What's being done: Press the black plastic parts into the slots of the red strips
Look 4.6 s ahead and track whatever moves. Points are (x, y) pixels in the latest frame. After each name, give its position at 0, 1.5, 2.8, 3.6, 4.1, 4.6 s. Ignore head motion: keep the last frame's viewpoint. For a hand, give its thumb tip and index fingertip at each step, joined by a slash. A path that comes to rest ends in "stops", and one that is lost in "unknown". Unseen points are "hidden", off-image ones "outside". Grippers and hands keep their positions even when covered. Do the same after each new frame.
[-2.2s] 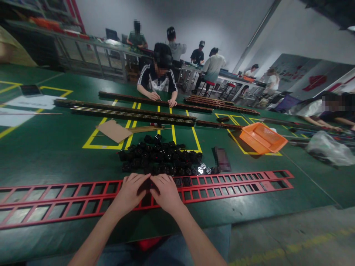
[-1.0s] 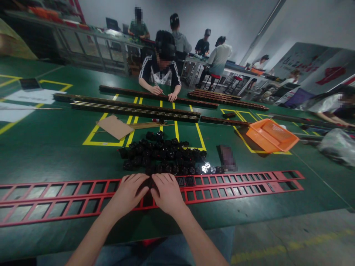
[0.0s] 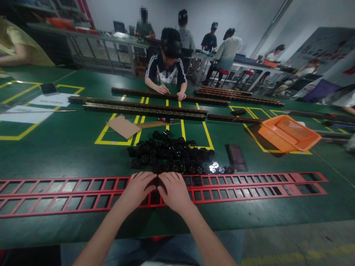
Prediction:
black square plastic part: hidden (136, 168) (139, 170) (136, 178) (139, 172) (147, 180)
left hand: (152, 184)/(158, 176) (140, 169)/(140, 164) (139, 173)/(139, 163) (146, 178)/(141, 171) (142, 178)/(143, 162) (153, 184)/(153, 173)
right hand: (159, 186)/(157, 176) (164, 181)/(163, 176) stops

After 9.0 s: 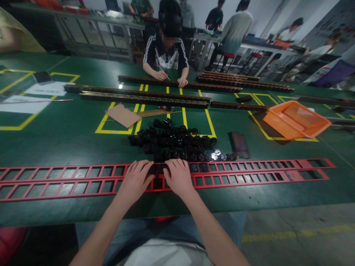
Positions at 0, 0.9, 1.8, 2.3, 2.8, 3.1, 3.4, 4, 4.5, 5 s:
red slotted strip: (154, 169) (154, 169) (154, 169) (157, 168) (164, 169) (168, 169) stops
black square plastic part: (154, 169) (155, 169) (155, 169) (155, 169) (163, 168) (164, 168) (164, 168) (168, 169) stops
left hand: (151, 174)/(155, 163) (148, 173)/(151, 164) (148, 173)/(150, 164) (151, 171)/(154, 164) (162, 171)/(165, 164) (161, 172)/(166, 164) (161, 172)/(164, 163) (161, 169)/(163, 162) (162, 162)/(165, 158) (158, 160)/(158, 150)
right hand: (165, 168)/(164, 163) (167, 169)/(163, 163) (194, 159)/(189, 156) (183, 169)/(177, 162) (169, 172)/(163, 168) (169, 172)/(163, 168) (169, 173)/(163, 169) (169, 173)/(166, 164) stops

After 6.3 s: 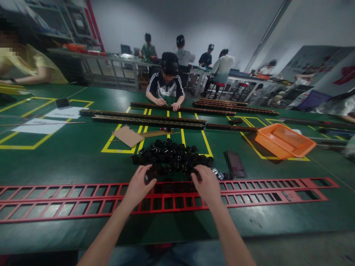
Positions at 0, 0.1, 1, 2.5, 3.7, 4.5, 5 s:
black square plastic part: (150, 175) (137, 169) (147, 167) (158, 153) (140, 146) (171, 146) (139, 173)
left hand: (153, 177)/(152, 166) (142, 171)/(140, 161) (149, 171)/(152, 161) (161, 157)/(161, 152) (144, 144)/(143, 143) (175, 148)/(175, 145) (144, 174)/(143, 173)
right hand: (194, 173)/(193, 168) (213, 171)/(216, 166) (187, 166)/(187, 157) (163, 141)/(162, 138) (185, 143)/(189, 140) (194, 158)/(200, 152) (191, 175)/(196, 171)

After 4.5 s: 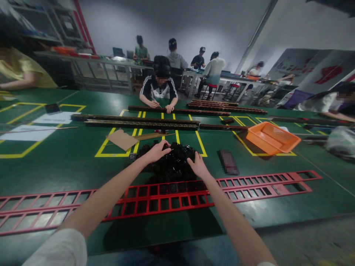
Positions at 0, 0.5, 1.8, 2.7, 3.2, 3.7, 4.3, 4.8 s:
black square plastic part: (166, 147) (134, 176) (149, 187) (151, 189) (151, 189) (152, 189) stops
pile of black plastic parts: (171, 161) (162, 158) stops
left hand: (169, 149)/(169, 146) (140, 176)/(139, 176) (153, 191)/(153, 181) (154, 195)/(157, 183) (154, 194)/(156, 183) (153, 194)/(156, 184) (153, 193)/(157, 185) (152, 190)/(156, 185)
right hand: (189, 158)/(195, 152) (186, 175)/(191, 171) (167, 188)/(165, 182) (175, 184)/(170, 182) stops

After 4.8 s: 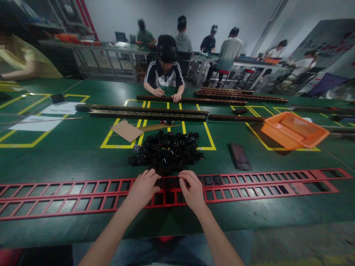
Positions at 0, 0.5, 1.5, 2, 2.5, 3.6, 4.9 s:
black square plastic part: (133, 160) (133, 160) (129, 162) (133, 167) (138, 176) (143, 173) (149, 183)
left hand: (157, 184)/(161, 179) (158, 186)/(162, 178) (130, 166)/(131, 155) (139, 172)/(134, 163) (144, 179)/(138, 171) (146, 177)/(146, 162) (154, 189)/(152, 178)

